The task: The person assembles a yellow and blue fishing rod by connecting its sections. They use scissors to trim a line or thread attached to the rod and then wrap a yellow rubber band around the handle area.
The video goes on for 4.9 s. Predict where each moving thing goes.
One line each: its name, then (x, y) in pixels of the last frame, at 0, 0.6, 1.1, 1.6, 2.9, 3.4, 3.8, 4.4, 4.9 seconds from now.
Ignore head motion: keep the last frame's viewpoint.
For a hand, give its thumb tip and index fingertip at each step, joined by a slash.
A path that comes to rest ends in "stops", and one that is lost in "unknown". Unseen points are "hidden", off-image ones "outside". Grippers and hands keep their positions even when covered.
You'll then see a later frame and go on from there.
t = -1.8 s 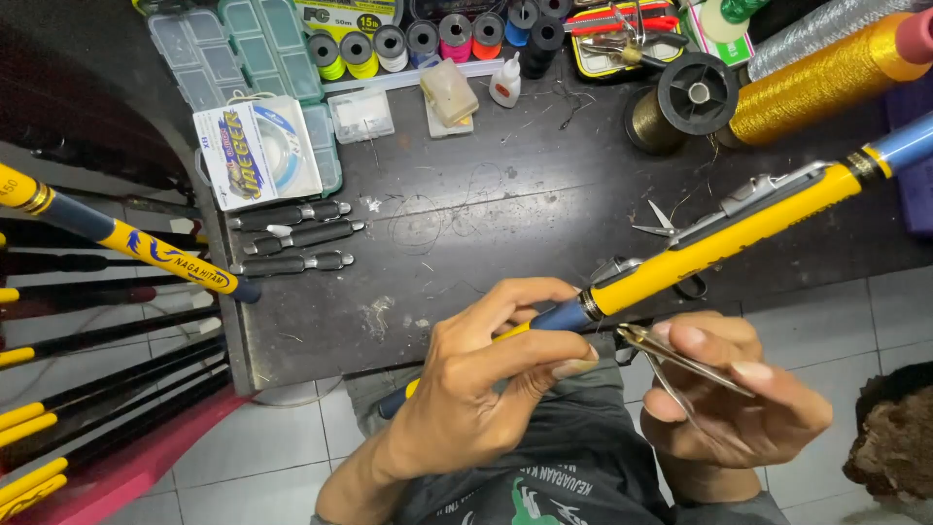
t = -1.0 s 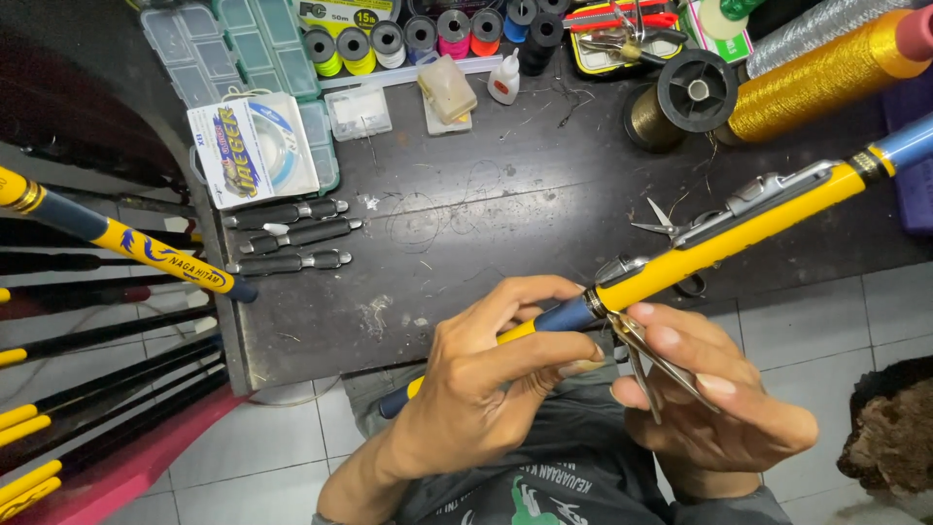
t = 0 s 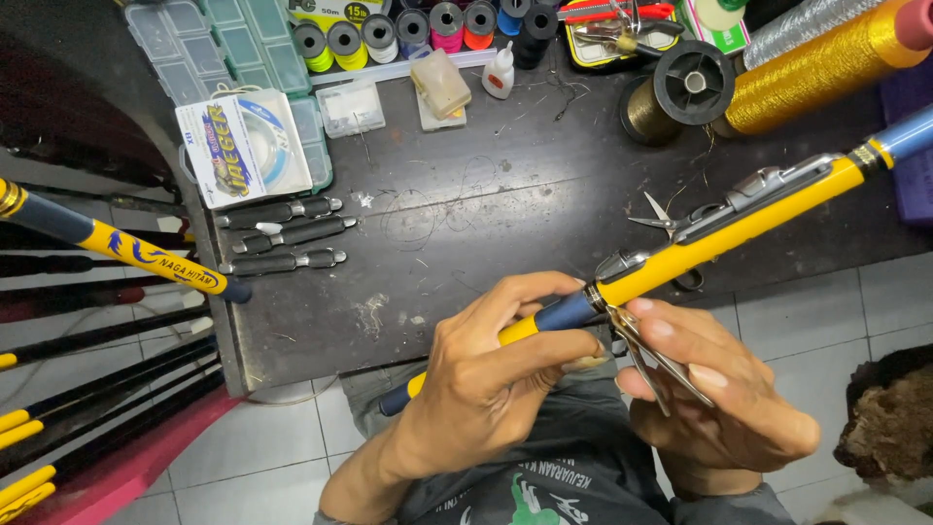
yellow and blue fishing rod with reel seat: (700, 251) (700, 247) (697, 251) (701, 268) (761, 301) (761, 329) (741, 288) (755, 252) (777, 249)
metal nail clipper: (649, 356) (745, 342) (801, 246) (757, 202) (872, 259) (879, 250) (825, 284) (759, 327) (710, 383)
left hand: (560, 338)/(593, 351) (547, 334)/(561, 331) (523, 274)/(527, 296) (536, 290)/(538, 305) (561, 330)/(529, 223) (574, 390)/(597, 362) (567, 380)/(556, 326) (587, 358)/(577, 308) (602, 364)/(594, 317)
right hand: (625, 383)/(713, 373) (744, 344)/(869, 358) (739, 296)/(810, 229) (746, 259)/(752, 199) (901, 296)/(860, 268) (859, 337)/(870, 248) (825, 285)/(785, 269) (761, 364)/(889, 290) (672, 414)/(781, 426)

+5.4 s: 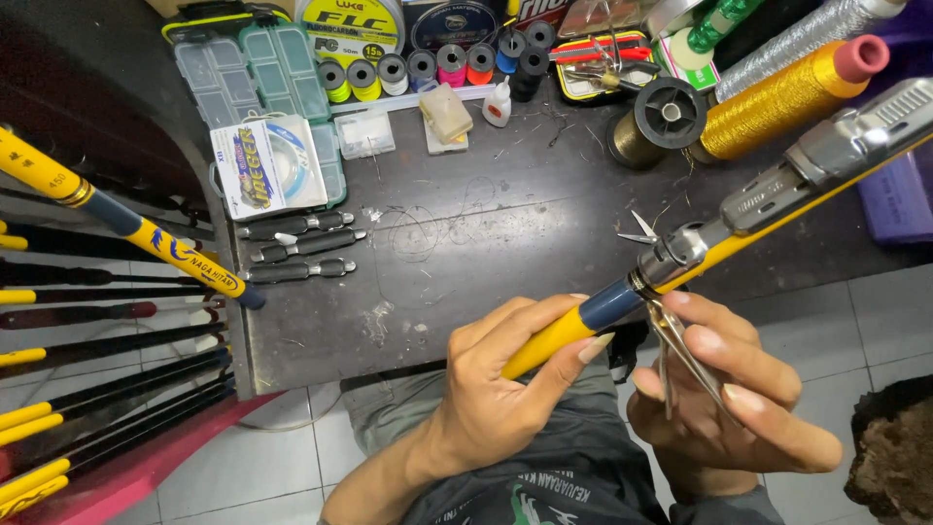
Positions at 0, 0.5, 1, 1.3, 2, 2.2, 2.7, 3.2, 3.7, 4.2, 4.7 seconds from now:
yellow and blue fishing rod with reel seat: (736, 233) (736, 233) (733, 233) (733, 233) (734, 234) (735, 235) (734, 234) (734, 233) (736, 233) (730, 254) (642, 267)
metal nail clipper: (684, 357) (684, 356) (685, 355) (688, 355) (689, 353) (690, 353) (690, 353) (688, 352) (711, 349) (631, 290) (591, 261)
left hand: (592, 344)/(583, 300) (593, 342)/(583, 302) (596, 342)/(583, 302) (595, 343)/(584, 300) (597, 339)/(585, 296) (596, 339)/(584, 296) (597, 339)/(585, 296) (596, 339)/(584, 296) (595, 339)/(582, 297) (594, 364)/(573, 329) (477, 399)/(445, 416)
right hand: (648, 388)/(745, 400) (655, 382)/(746, 388) (652, 382)/(746, 394) (656, 376)/(747, 378) (667, 375)/(750, 376) (662, 375)/(749, 379) (663, 372)/(752, 379) (668, 373)/(751, 381) (688, 374)/(769, 365) (657, 268)/(657, 252) (582, 250)/(593, 247)

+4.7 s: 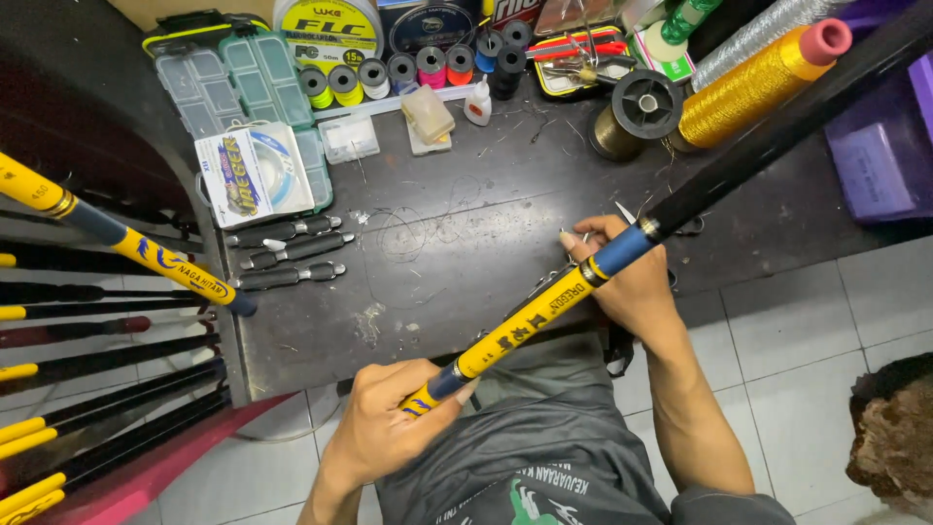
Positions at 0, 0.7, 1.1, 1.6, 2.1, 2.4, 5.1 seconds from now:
yellow and blue fishing rod with reel seat: (620, 252) (583, 316) (562, 311) (545, 320) (534, 324) (535, 317) outside
left hand: (464, 391)/(433, 409) (407, 444)/(392, 454) (392, 430)/(373, 423) (327, 403)/(313, 405) (316, 374)/(271, 406) (296, 372)/(276, 381) unknown
right hand: (564, 241)/(575, 238) (781, 226)/(679, 187) (768, 201)/(692, 216) (800, 208)/(728, 221) (811, 226)/(744, 226) (819, 229)/(770, 231) unknown

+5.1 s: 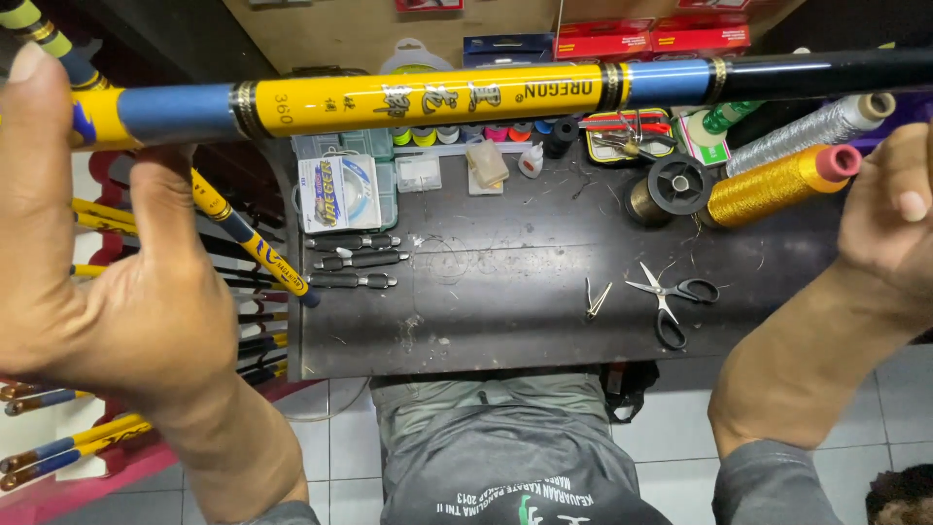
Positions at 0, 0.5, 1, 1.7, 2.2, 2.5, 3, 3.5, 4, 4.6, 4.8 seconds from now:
yellow and blue fishing rod with reel seat: (510, 93) (525, 155) (559, 199) (616, 241) (660, 356) (569, 339) (531, 316) (511, 312) (519, 310) stops
left hand: (115, 124)/(31, 74) (173, 169)/(138, 134) (218, 197)/(214, 211) (347, 224)/(325, 233) (369, 475)/(354, 397) (514, 354)/(517, 305) (615, 249)/(618, 229) (537, 265)/(574, 297) (540, 272)/(578, 309) (546, 278)/(583, 311) (551, 278)/(588, 312)

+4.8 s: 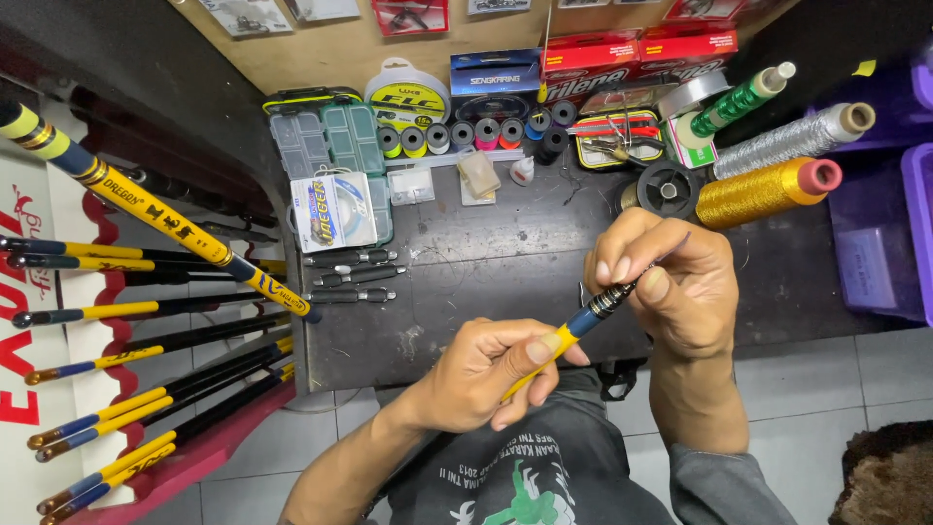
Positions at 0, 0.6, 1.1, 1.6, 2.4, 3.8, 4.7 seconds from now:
left hand: (547, 341)/(582, 364) (550, 347)/(584, 374) (550, 350)/(584, 378) (549, 352)/(585, 379) (549, 346)/(584, 373) (549, 356)/(586, 386) (549, 352)/(584, 379)
right hand: (649, 282)/(622, 277) (641, 299)/(629, 292) (658, 298)/(635, 287) (647, 306)/(620, 295) (644, 294)/(620, 288) (635, 329)/(612, 306) (639, 309)/(613, 298)

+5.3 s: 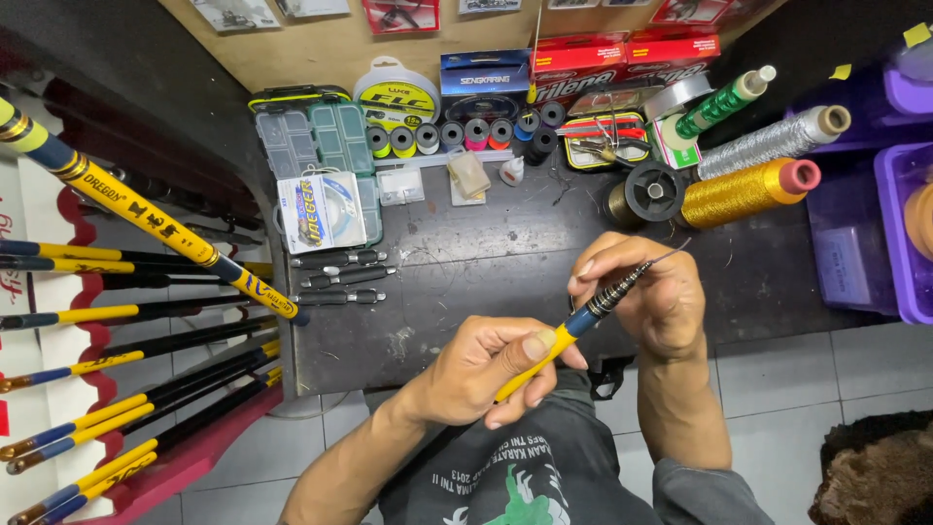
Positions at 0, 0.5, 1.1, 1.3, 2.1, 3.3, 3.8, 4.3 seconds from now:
yellow and blue fishing rod with reel seat: (520, 379) (487, 385) (600, 378) (646, 376) (663, 297) (661, 278) stops
left hand: (544, 339)/(578, 367) (587, 277)/(614, 295) (590, 309)/(596, 284) (526, 356)/(528, 331) (568, 480)/(555, 474) (451, 517)/(413, 512) (446, 474)/(423, 487) (399, 359)/(367, 323)
right hand: (672, 292)/(586, 275) (461, 427)/(440, 421) (689, 321)/(623, 347) (841, 316)/(758, 337) (840, 259)/(767, 275) (831, 235)/(777, 252) (829, 239)/(780, 255) (859, 244)/(806, 251)

